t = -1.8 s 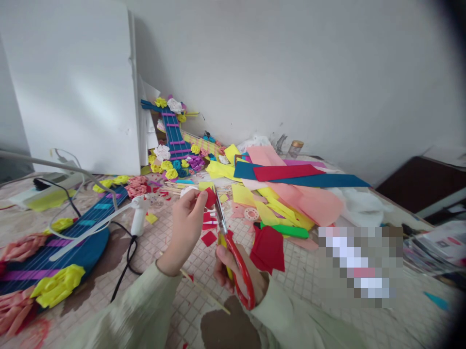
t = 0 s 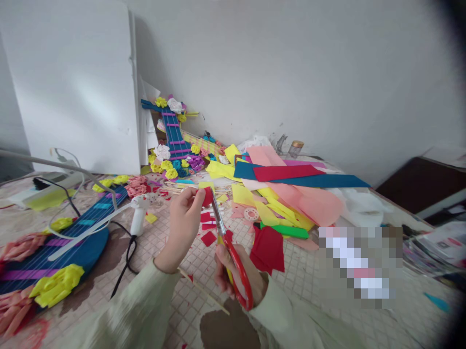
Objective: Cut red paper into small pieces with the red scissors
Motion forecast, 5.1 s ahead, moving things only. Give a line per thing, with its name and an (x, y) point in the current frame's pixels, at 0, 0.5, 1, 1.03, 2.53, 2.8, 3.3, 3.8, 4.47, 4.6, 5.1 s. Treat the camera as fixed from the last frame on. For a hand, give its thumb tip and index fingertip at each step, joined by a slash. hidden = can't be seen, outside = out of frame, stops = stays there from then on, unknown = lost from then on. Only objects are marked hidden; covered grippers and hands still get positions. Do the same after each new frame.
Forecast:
red-handled scissors: (224, 239) (239, 228) (269, 219) (269, 219) (272, 213) (256, 217) (233, 232) stops
small red paper piece: (208, 198) (213, 199) (240, 219) (240, 219) (241, 224) (228, 206) (221, 202) stops
left hand: (204, 192)/(202, 205) (211, 193)/(210, 207) (242, 212)/(236, 227) (242, 212)/(236, 228) (243, 221)/(238, 233) (230, 204)/(228, 215) (224, 199)/(222, 206) (221, 199)/(221, 206) (222, 199)/(221, 208) stops
right hand: (216, 244)/(222, 275) (235, 229)/(223, 246) (242, 222)/(246, 221) (242, 222)/(246, 220) (247, 220)/(249, 215) (238, 230)/(237, 225) (218, 249)/(224, 244) (218, 250)/(225, 249) (222, 243)/(221, 249) stops

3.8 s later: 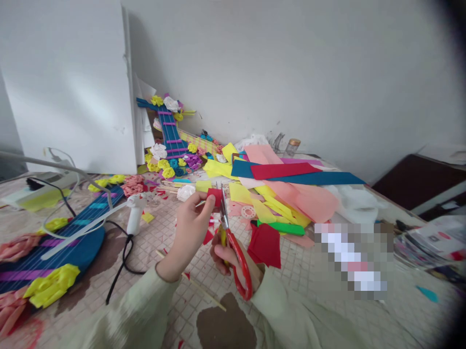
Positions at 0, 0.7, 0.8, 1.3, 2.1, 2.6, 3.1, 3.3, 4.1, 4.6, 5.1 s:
small red paper piece: (215, 199) (215, 199) (215, 199) (215, 199) (214, 198) (211, 197) (209, 196) (209, 196) (207, 195) stops
left hand: (217, 196)/(216, 204) (218, 197)/(216, 206) (217, 197)/(215, 207) (216, 197)/(214, 207) (213, 195)/(212, 203) (210, 193)/(211, 201) (208, 192)/(209, 199) (207, 191)/(208, 198) (206, 190)/(206, 197) (205, 189)/(206, 196) (203, 188)/(203, 194)
right hand: (214, 247)/(221, 246) (218, 241)/(217, 246) (219, 242)/(218, 248) (218, 240)/(219, 249) (214, 240)/(222, 257) (212, 240)/(219, 255) (211, 240)/(218, 258) (211, 241)/(221, 259) (211, 241)/(219, 262) (214, 237)/(221, 265) (212, 239)/(221, 266)

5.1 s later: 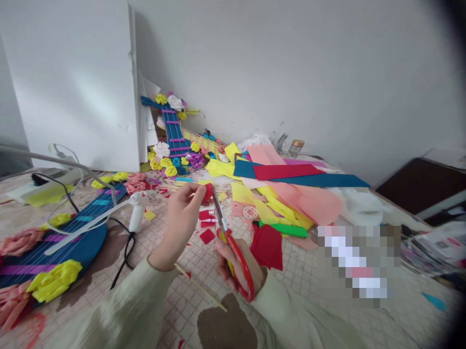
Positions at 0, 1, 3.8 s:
red-handled scissors: (225, 233) (262, 217) (287, 208)
small red paper piece: (208, 193) (238, 214) hidden
left hand: (206, 187)/(206, 193) (238, 212)/(240, 218) unknown
right hand: (214, 239)/(223, 266) (242, 219)/(243, 225) (272, 205)/(270, 212)

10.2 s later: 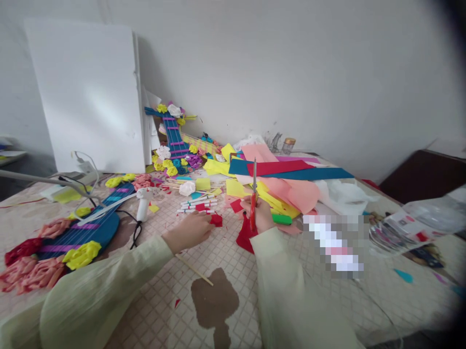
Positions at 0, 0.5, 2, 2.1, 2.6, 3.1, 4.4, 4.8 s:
red-handled scissors: (253, 198) (251, 199) (242, 203) (242, 202) (236, 206) (242, 205) (220, 220) (221, 221)
small red paper piece: (216, 220) hidden (216, 218) (219, 219) (210, 192) (219, 205) (209, 191) (209, 191)
right hand: (241, 203)/(245, 200) (238, 204)/(243, 202) (225, 212)/(227, 207) (225, 212)/(228, 207) (225, 212)/(223, 213) (225, 207)/(227, 211) (205, 229)/(207, 231) (209, 223)/(204, 223)

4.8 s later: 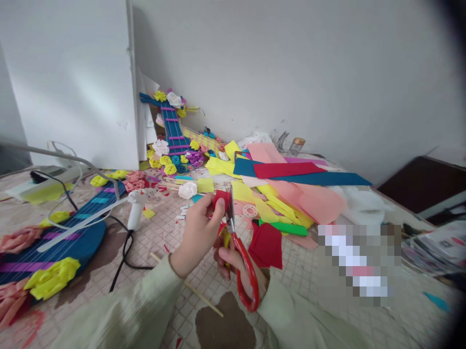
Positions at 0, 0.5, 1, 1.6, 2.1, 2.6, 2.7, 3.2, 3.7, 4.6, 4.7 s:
left hand: (221, 200)/(218, 215) (221, 202)/(221, 213) (220, 201)/(222, 212) (219, 199)/(222, 212) (219, 200)/(222, 213) (217, 197)/(216, 214) (217, 196)/(216, 213) (215, 195)/(215, 212) (214, 194)/(213, 210) (211, 191)/(213, 205) (211, 190)/(213, 203)
right hand: (219, 238)/(212, 237) (217, 241)/(214, 250) (218, 247)/(221, 252) (223, 246)/(222, 250) (223, 244)/(223, 252) (221, 244)/(224, 256) (221, 244)/(225, 259) (220, 243)/(225, 263) stops

